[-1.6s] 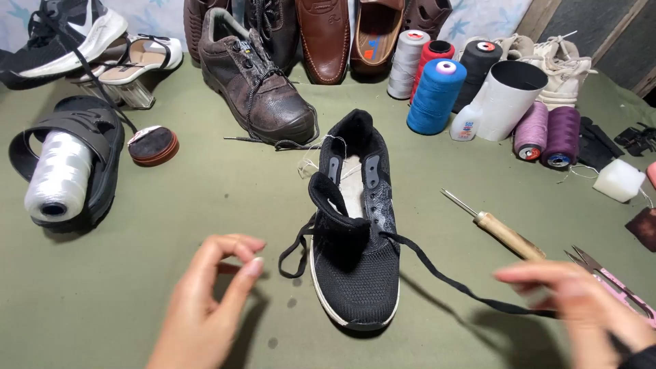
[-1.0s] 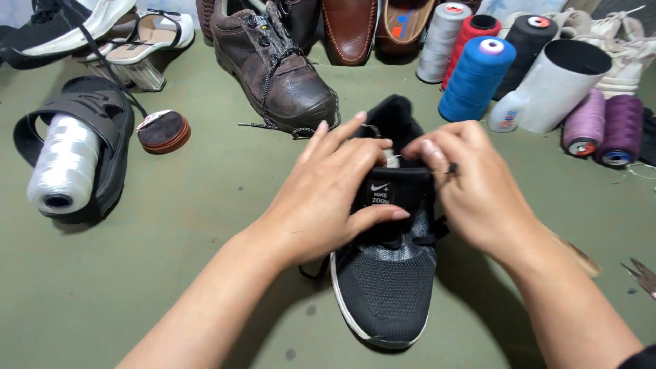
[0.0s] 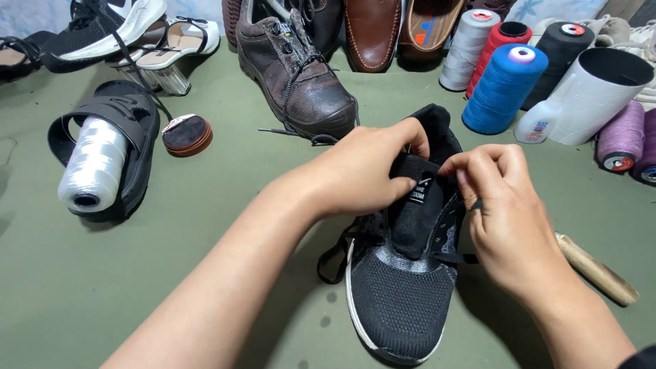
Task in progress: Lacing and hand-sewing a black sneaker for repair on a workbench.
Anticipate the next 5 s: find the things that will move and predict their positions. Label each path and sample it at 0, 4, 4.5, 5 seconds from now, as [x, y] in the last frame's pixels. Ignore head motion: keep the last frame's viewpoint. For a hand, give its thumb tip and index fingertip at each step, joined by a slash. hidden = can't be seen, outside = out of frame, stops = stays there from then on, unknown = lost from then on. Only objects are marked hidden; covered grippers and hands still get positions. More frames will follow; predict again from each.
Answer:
black knit sneaker: [410, 241] [452, 265] stops

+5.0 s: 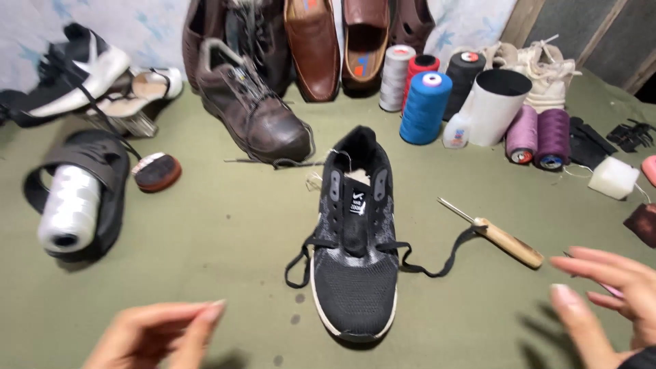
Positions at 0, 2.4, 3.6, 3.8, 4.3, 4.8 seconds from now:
black flat shoelace: [400, 248] [421, 249] [374, 314] [350, 276] [351, 276] [424, 303]
left hand: [215, 297]/[205, 308] [100, 319]/[138, 332] [396, 326]/[390, 290] [384, 311]/[390, 313] [377, 306]/[385, 317] [310, 274]/[308, 272]
right hand: [561, 292]/[562, 260] outside/[646, 219] [393, 317]/[388, 325] [384, 317]/[388, 332] [387, 313]/[388, 327] [509, 257]/[513, 252]

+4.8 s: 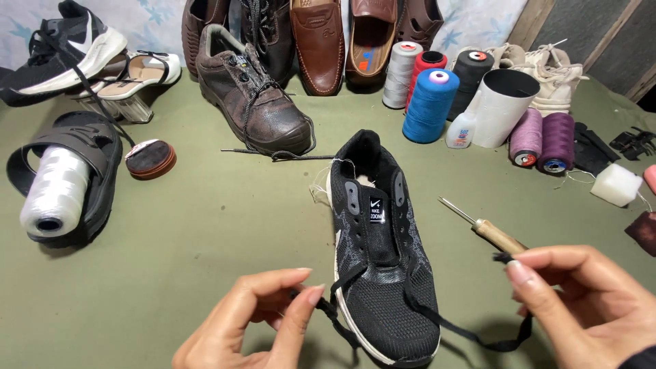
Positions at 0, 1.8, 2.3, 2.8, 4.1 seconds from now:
black knit sneaker: [379, 251] [379, 251] [389, 244] [385, 244] [367, 216]
black flat shoelace: [425, 313] [390, 272] [416, 268] [406, 257] [386, 231]
left hand: [309, 280]/[307, 278] [146, 271]/[148, 269] [389, 246]/[382, 236] [393, 240]/[392, 246] [376, 214]/[376, 218]

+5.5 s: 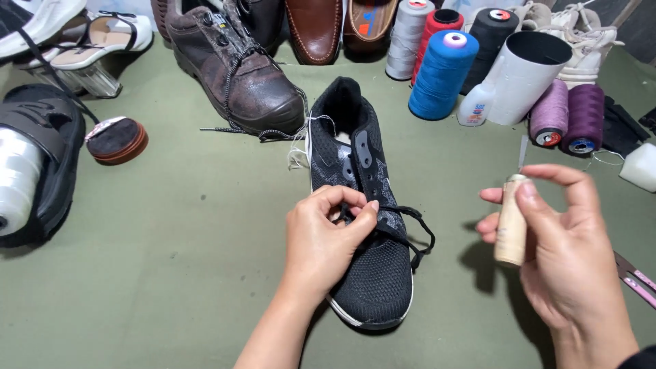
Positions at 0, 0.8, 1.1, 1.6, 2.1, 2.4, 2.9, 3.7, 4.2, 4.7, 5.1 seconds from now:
black flat shoelace: [405, 225] [400, 225] [387, 225] [395, 223] [393, 223] [394, 223] [392, 223] [391, 222] [392, 225] stops
wooden-handled awl: [514, 210] [524, 214] [486, 236] [496, 244] [490, 243] [489, 241] [488, 240] [470, 258] [460, 266] [473, 265] [474, 261]
right hand: [524, 187]/[528, 174] [480, 205]/[459, 198] [452, 215]/[430, 209] [460, 220]/[439, 218] [454, 218]/[432, 217] [451, 218]/[430, 216] [456, 217]/[433, 215] [431, 226]/[417, 227] [421, 234]/[407, 233] [432, 233]/[415, 234] [434, 230]/[417, 231]

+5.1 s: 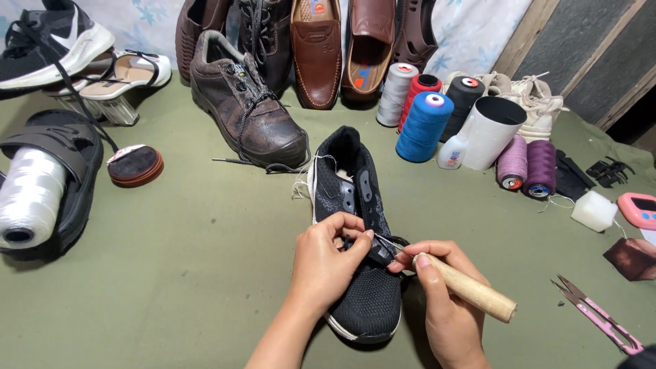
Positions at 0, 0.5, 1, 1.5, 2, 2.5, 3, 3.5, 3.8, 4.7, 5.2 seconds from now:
wooden-handled awl: [453, 280] [452, 282] [451, 280] [465, 276] [459, 277] [462, 277] [450, 281] [465, 279] [469, 274] [460, 282] [457, 283]
right hand: [421, 255]/[406, 256] [417, 257]/[403, 260] [420, 258]/[404, 259] [433, 255]/[419, 254] [425, 253]/[411, 253] [427, 254]/[413, 254] [415, 255]/[403, 260] [432, 257]/[416, 258] [436, 253]/[422, 253] [427, 257]/[411, 257] [422, 258]/[408, 260]

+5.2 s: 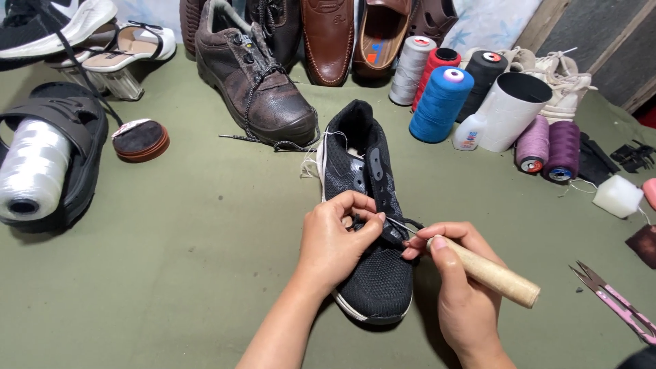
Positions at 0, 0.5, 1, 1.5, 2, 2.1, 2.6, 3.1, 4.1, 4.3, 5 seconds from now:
wooden-handled awl: [473, 264] [454, 274] [459, 270] [426, 286] [472, 263] [473, 259] [485, 255] [492, 259] [475, 271] [465, 280] [481, 280]
right hand: [436, 238]/[420, 241] [418, 245]/[404, 244] [413, 241]/[405, 236] [402, 248]/[390, 242] [434, 231]/[415, 229] [440, 228]/[418, 227] [461, 226]/[427, 225] [465, 228]/[434, 229] [434, 238]/[422, 237] [428, 250]/[423, 242] [442, 237]/[444, 245]

